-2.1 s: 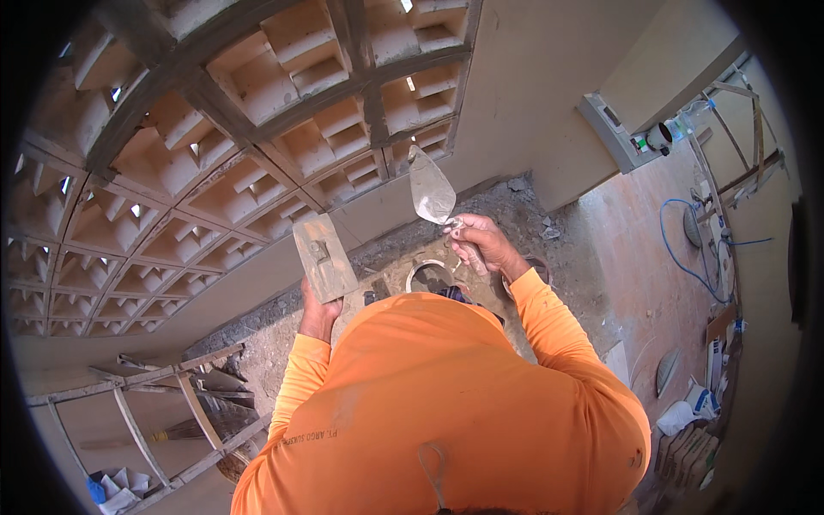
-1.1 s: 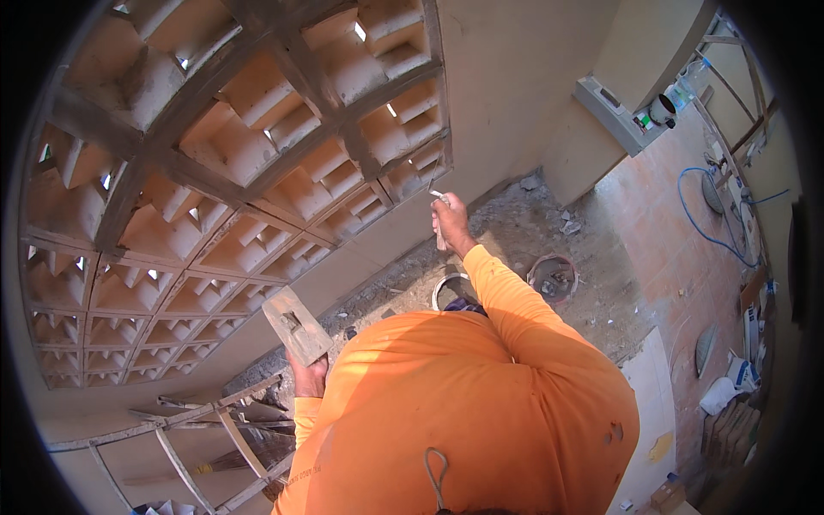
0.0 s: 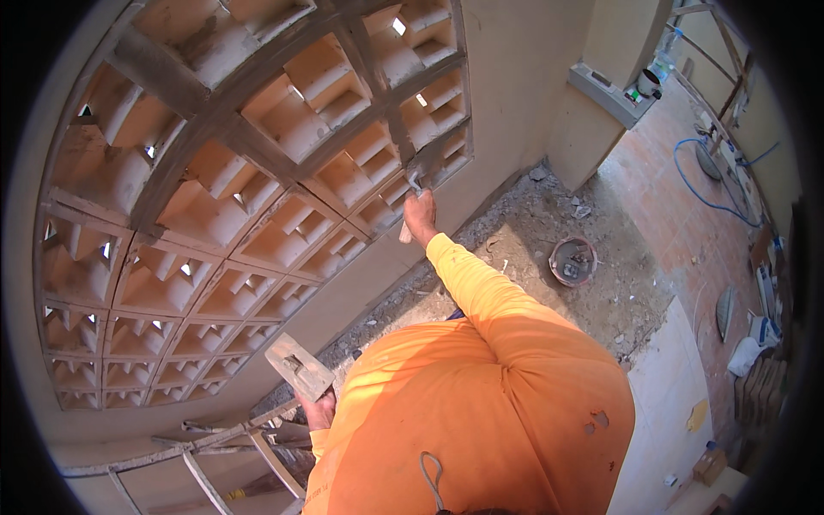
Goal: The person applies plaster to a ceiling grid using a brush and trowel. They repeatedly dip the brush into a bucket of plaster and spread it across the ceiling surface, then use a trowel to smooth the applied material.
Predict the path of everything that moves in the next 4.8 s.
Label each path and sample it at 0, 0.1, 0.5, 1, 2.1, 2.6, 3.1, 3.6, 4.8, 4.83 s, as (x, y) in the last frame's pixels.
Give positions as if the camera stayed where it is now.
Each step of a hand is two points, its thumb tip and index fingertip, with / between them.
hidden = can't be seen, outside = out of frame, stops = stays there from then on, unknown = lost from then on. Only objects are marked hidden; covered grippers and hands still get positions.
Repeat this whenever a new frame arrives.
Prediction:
pointed metal trowel: (416, 188) (408, 189) (451, 179) (437, 173) (405, 211) (410, 195) (379, 209) (391, 197) (377, 237) (381, 243)
rectangular wooden plastering float: (299, 366) (299, 364) (304, 354) (312, 349) (309, 354) (307, 371) (304, 384) (301, 377) (310, 369) (312, 368)
left hand: (293, 377)/(300, 369) (293, 376)/(300, 368) (298, 366)/(306, 360) (305, 362)/(312, 356) (304, 365)/(311, 359) (301, 384)/(307, 376) (300, 397)/(306, 390) (295, 390)/(302, 382) (304, 381)/(310, 372) (305, 379)/(312, 370)
right hand: (411, 194)/(416, 194) (403, 201)/(409, 200) (447, 193)/(447, 196) (436, 185)/(436, 184) (408, 223)/(407, 227) (406, 204)/(405, 202) (372, 223)/(371, 217) (388, 207)/(386, 209) (381, 248)/(383, 251) (388, 254)/(389, 257)

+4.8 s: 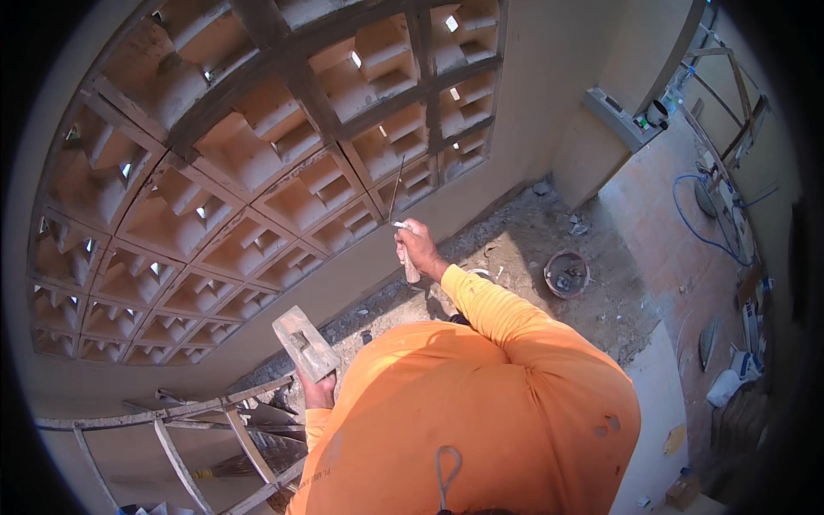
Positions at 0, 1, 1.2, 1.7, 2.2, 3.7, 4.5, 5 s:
pointed metal trowel: (395, 221) (439, 229) (452, 222) (455, 180) (456, 154) (421, 153) (407, 252) (414, 176)
rectangular wooden plastering float: (305, 342) (401, 264) (414, 259) (404, 266) (378, 312) (374, 323) (382, 287) (388, 310)
left hand: (297, 353)/(305, 345) (386, 264)/(395, 258) (398, 257)/(408, 251) (390, 267)/(400, 262) (369, 317)/(376, 309) (365, 331)/(371, 321) (371, 295)/(379, 286) (377, 315)/(384, 308)
right hand: (401, 233)/(402, 236) (480, 234)/(486, 232) (491, 228)/(495, 225) (489, 194)/(488, 180) (485, 166)/(484, 155) (450, 160)/(452, 151) (444, 244)/(452, 239) (443, 189)/(443, 178)

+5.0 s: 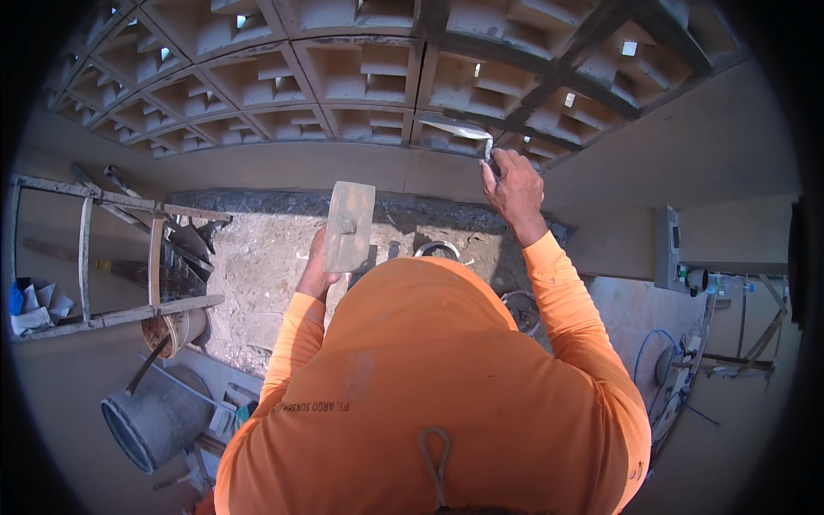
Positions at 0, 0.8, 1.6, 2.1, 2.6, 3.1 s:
pointed metal trowel: (471, 133) (479, 133) (485, 117) (482, 132) (513, 143) (455, 176)
rectangular wooden plastering float: (349, 227) (336, 235) (330, 230) (325, 226) (317, 219) (360, 197)
left hand: (336, 224)/(347, 223) (323, 235)/(334, 232) (315, 228)/(327, 224) (311, 226)/(322, 223) (303, 221)/(314, 219) (345, 196)/(358, 195)
right hand: (486, 166)/(495, 157) (492, 153)/(501, 147) (501, 149)/(508, 142) (491, 156)/(498, 149) (516, 170)/(524, 166) (481, 208)/(477, 213)

